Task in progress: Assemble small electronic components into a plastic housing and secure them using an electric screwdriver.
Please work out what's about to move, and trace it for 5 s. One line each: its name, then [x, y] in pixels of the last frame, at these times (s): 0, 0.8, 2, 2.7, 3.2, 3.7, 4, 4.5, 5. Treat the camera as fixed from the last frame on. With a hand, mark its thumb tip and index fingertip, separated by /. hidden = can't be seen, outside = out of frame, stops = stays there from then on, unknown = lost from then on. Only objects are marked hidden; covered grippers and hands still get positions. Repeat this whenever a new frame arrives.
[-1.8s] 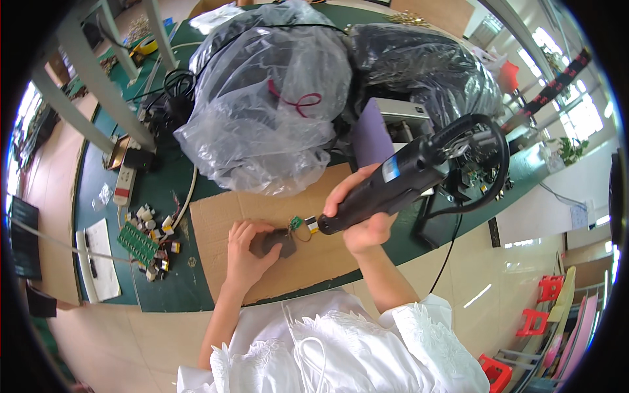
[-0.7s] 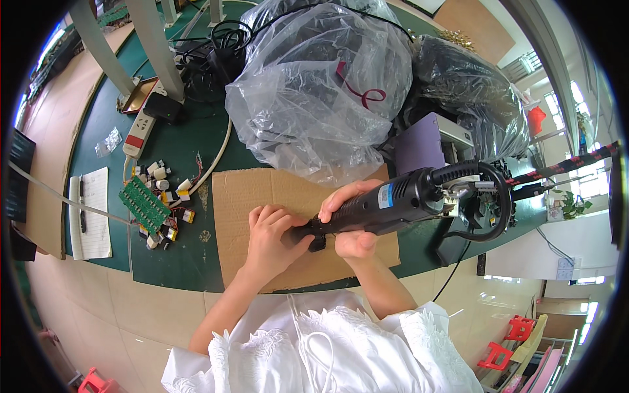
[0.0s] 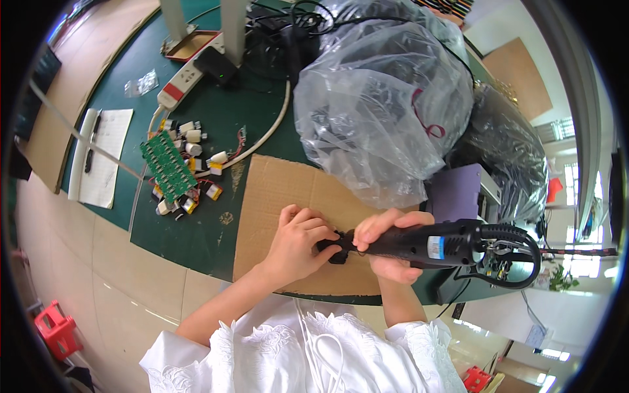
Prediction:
black electric screwdriver: [425, 245] [411, 246] [419, 265] [411, 263] [408, 282] [456, 280] [464, 251] [480, 245] [480, 245]
black plastic housing with wired board and battery: [334, 248] [338, 252] [337, 238] [339, 239] [341, 241] [339, 240] [337, 241] [341, 266] [424, 306]
left hand: [334, 250]/[332, 240] [339, 253]/[338, 242] [338, 243]/[322, 242] [338, 243]/[321, 243] [339, 246]/[324, 244] [338, 244]/[323, 241] [338, 251]/[334, 227] [338, 282]/[354, 253] [349, 295]/[361, 267]
right hand: [417, 285]/[401, 217] [426, 290]/[404, 228] [430, 296]/[418, 230] [426, 300]/[410, 229] [407, 315]/[398, 250] [466, 311]/[458, 242] [469, 262]/[461, 229] [387, 293]/[417, 262] [443, 302]/[427, 283]

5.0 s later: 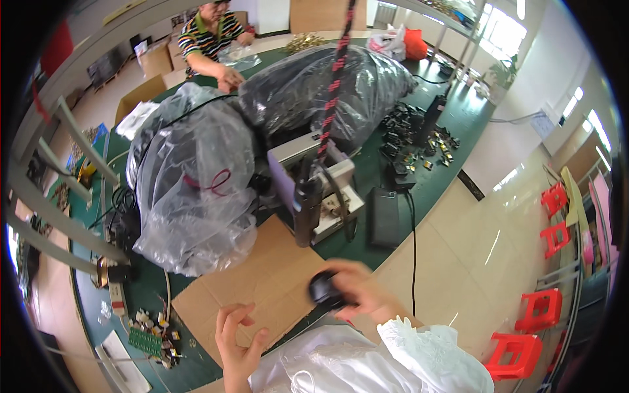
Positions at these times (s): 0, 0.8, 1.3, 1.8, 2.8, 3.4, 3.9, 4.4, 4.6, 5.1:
black plastic housing with wired board and battery: [328, 290] [438, 168] [429, 151] [437, 148] hidden hidden hidden hidden hidden hidden
left hand: [269, 330]/[252, 309] [264, 327]/[256, 318] [269, 300]/[263, 290] [266, 296]/[260, 288] [257, 336]/[246, 326] outside [237, 346]/[233, 338] [205, 285]/[198, 271] [201, 283]/[200, 267] [201, 253]/[191, 243]
right hand: [337, 274]/[315, 271] [438, 158]/[437, 165] [430, 140]/[429, 146] [434, 142]/[439, 144] [476, 176]/[465, 170] [224, 267]/[213, 260] [201, 219]/[199, 197] [197, 240]/[191, 221] [215, 296]/[198, 280] [268, 187]/[262, 169]

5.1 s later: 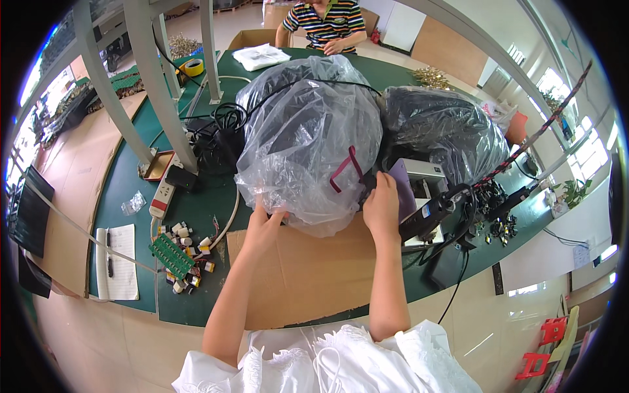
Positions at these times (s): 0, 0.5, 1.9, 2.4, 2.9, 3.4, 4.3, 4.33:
dark red ribbon: [346, 168] [340, 170] [341, 150] hidden hidden hidden hidden hidden
left hand: [281, 207]/[274, 193] [278, 217]/[264, 199] [275, 220]/[265, 207] [278, 218]/[268, 206] stops
right hand: [377, 186]/[380, 168] [342, 163]/[348, 153] [347, 136]/[345, 130] [363, 152]/[361, 145] [363, 184]/[363, 177] [361, 181]/[364, 179] [363, 173]/[365, 171] [364, 172]/[366, 170]

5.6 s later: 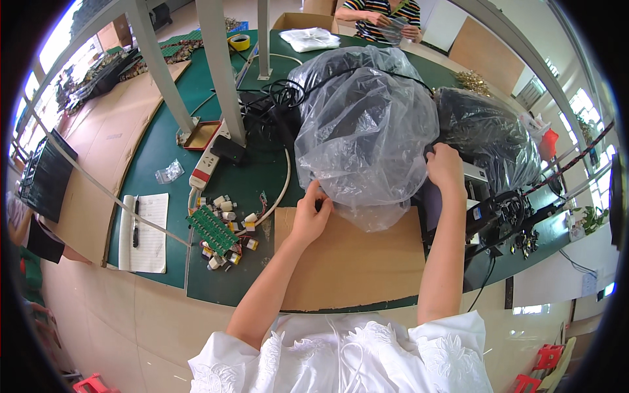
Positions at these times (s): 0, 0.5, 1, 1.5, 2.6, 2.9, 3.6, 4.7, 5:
black plastic housing: [430, 150] [351, 266] [348, 267] [348, 267] [348, 267] [348, 267] hidden hidden hidden
small motor wired to green board and battery: [251, 218] [251, 218] [251, 218] [251, 218] [267, 179] [314, 227] [376, 272] [375, 270] [382, 268]
small black plastic bracket: [319, 204] [319, 204] [308, 189] [296, 177] [297, 225] stops
left hand: [328, 201]/[324, 182] [330, 202]/[325, 181] [318, 187]/[315, 180] [302, 177]/[304, 158] [256, 189]/[256, 188] [309, 224]/[311, 223] [370, 283]/[365, 262] [363, 268]/[364, 262] [366, 265]/[365, 260]
right hand: [431, 154]/[435, 154] [341, 274]/[351, 265] [365, 254]/[367, 240] [344, 166]/[352, 138] [381, 248]/[379, 235] [346, 244]/[334, 230] [377, 240]/[350, 224] [381, 269]/[377, 258] [378, 275]/[380, 258]

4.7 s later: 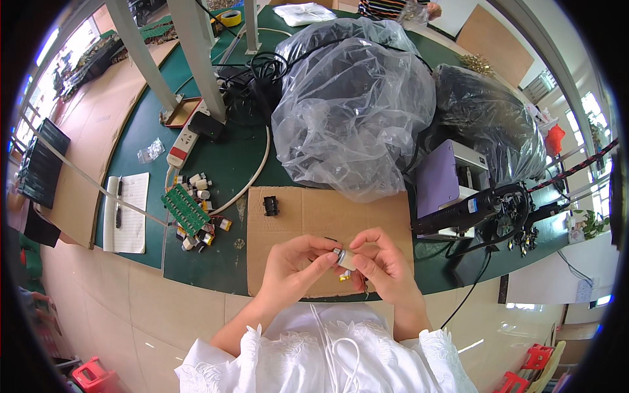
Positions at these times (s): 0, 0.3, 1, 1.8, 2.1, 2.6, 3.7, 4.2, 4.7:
small motor wired to green board and battery: [347, 260] [356, 258] [330, 251] [327, 250] [327, 250] [334, 248] [320, 258] [318, 249] [318, 247]
left hand: [334, 257]/[337, 249] [339, 253]/[340, 247] [325, 267]/[318, 238] [323, 267]/[320, 239] [322, 266]/[321, 239] [323, 261]/[323, 233] [313, 256]/[314, 242] [311, 248]/[308, 237] [304, 241]/[297, 227]
right hand: [355, 260]/[352, 246] [352, 266]/[356, 247] [333, 259]/[331, 245] [332, 256]/[329, 249] [331, 258]/[330, 249] [332, 258]/[331, 238] [319, 268]/[320, 252] [326, 269]/[324, 236] [339, 251]/[345, 228]

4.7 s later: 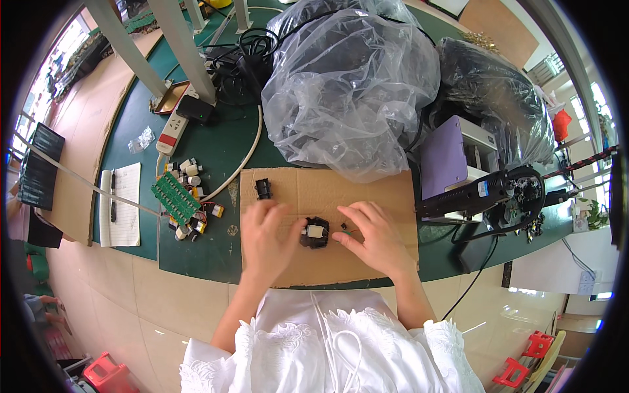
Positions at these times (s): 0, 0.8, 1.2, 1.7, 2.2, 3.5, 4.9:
black electric screwdriver: [471, 196] [471, 196] [471, 196] [471, 196] [471, 196] [471, 196] [474, 209]
small motor wired to green board and battery: [316, 232] [337, 240] [340, 236] [342, 239] [343, 237] [350, 240] [352, 241]
small black plastic bracket: [262, 189] [310, 228] [313, 226] [312, 231] [314, 232] [323, 235] [328, 230]
left hand: [300, 226]/[292, 210] [303, 227]/[306, 219] [304, 237]/[303, 224] [304, 241]/[303, 226] [309, 245]/[303, 226] [315, 247]/[312, 231] [317, 232]/[312, 222]
right hand: [338, 236]/[344, 210] [320, 240]/[318, 222] [326, 235]/[324, 219] [326, 240]/[323, 225] [325, 240]/[320, 226] [322, 248]/[324, 227] [455, 208]/[472, 191]

